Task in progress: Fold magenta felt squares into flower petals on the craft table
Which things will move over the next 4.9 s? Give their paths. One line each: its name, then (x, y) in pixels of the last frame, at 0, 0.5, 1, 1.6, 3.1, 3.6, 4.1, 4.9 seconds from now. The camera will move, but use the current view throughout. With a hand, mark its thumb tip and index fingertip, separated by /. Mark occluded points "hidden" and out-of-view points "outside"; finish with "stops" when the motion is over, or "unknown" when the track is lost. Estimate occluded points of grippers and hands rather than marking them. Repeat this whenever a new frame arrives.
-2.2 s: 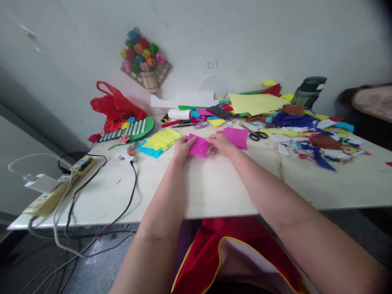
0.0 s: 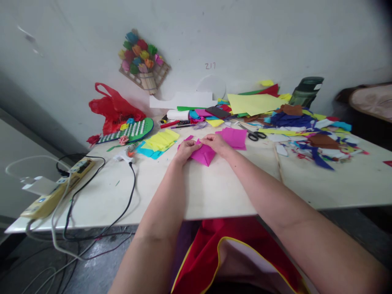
magenta square sheet: (205, 154) (206, 157) (196, 142) (199, 148) (202, 145) (205, 150) stops
left hand: (203, 145)/(198, 149) (204, 147)/(198, 151) (191, 135)/(191, 138) (195, 139)/(191, 142) unknown

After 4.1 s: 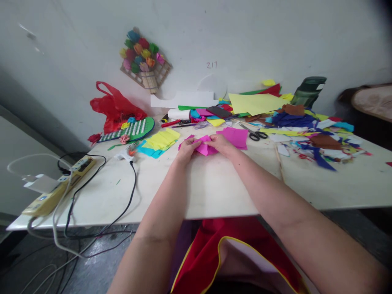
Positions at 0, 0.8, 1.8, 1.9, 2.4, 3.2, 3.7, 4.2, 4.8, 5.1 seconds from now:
left hand: (202, 142)/(199, 143) (201, 143)/(200, 143) (198, 143)/(197, 141) (197, 143)/(196, 141) (198, 143)/(196, 139) (197, 143)/(197, 138) (199, 144)/(198, 135) (201, 144)/(198, 135) (202, 142)/(197, 144) (201, 142)/(197, 145)
right hand: (203, 143)/(206, 144) (203, 144)/(207, 144) (207, 144)/(200, 141) (208, 144)/(200, 141) (209, 137)/(203, 141) (204, 140)/(207, 144) (204, 138)/(208, 144) (204, 142)/(209, 144) stops

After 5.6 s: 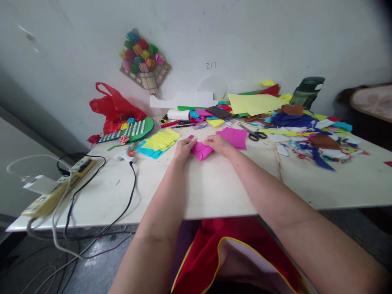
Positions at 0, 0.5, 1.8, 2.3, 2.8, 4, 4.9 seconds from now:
magenta square sheet: (202, 150) (200, 148) (198, 145) (198, 140) (201, 141) (201, 143) (200, 145)
left hand: (198, 139)/(194, 147) (196, 136)/(194, 143) (198, 140)/(196, 143) (195, 136)/(193, 140) (198, 141)/(198, 140) (202, 143)/(199, 145) (198, 144)/(195, 141)
right hand: (201, 142)/(206, 146) (203, 138)/(207, 144) (202, 144)/(207, 146) (198, 143)/(198, 143) (204, 142)/(207, 143) (202, 144)/(205, 145) (203, 144)/(201, 141)

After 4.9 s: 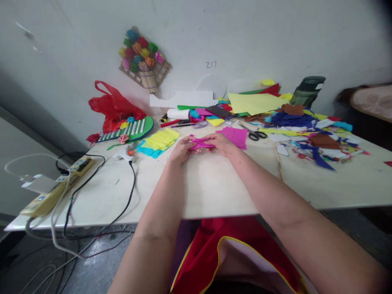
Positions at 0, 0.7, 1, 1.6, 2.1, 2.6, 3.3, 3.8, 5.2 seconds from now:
left hand: (197, 144)/(195, 141) (196, 144)/(196, 141) (195, 143)/(196, 140) (197, 143)/(196, 140) (197, 143)/(197, 140) (196, 143)/(196, 139) (191, 138)/(196, 139) (193, 143)/(196, 140) (197, 142)/(198, 143)
right hand: (203, 143)/(200, 140) (205, 143)/(201, 141) (209, 141)/(202, 141) (208, 133)/(201, 139) (205, 140)/(209, 144) (207, 139)/(209, 142) (203, 144)/(200, 141) (203, 144)/(199, 141) (206, 137)/(199, 135)

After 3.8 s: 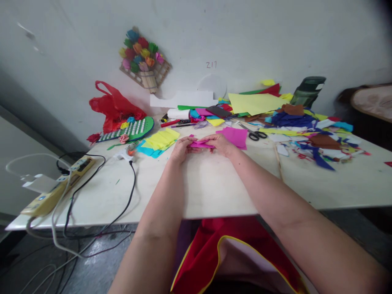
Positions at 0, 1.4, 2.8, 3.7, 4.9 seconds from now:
left hand: (193, 143)/(196, 140) (198, 142)/(199, 144) stops
right hand: (204, 144)/(199, 141) (206, 137)/(199, 135) (201, 141)/(207, 145) (200, 138)/(202, 142) (199, 143)/(203, 146)

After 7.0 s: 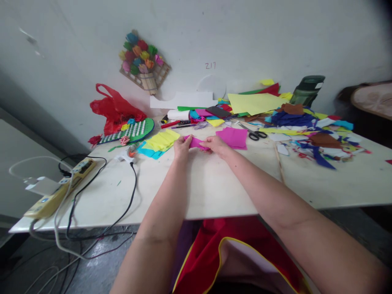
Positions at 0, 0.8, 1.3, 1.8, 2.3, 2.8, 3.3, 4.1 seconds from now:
left hand: (193, 135)/(192, 139) (200, 142)/(195, 145) (201, 145)/(199, 144) (199, 145)/(198, 142) (196, 144)/(198, 140) stops
right hand: (198, 143)/(203, 146) (201, 141)/(204, 144) (202, 145)/(206, 144) (203, 144)/(204, 142) (205, 143)/(202, 139) (207, 142)/(203, 140) (206, 134)/(204, 140) (206, 137)/(203, 137)

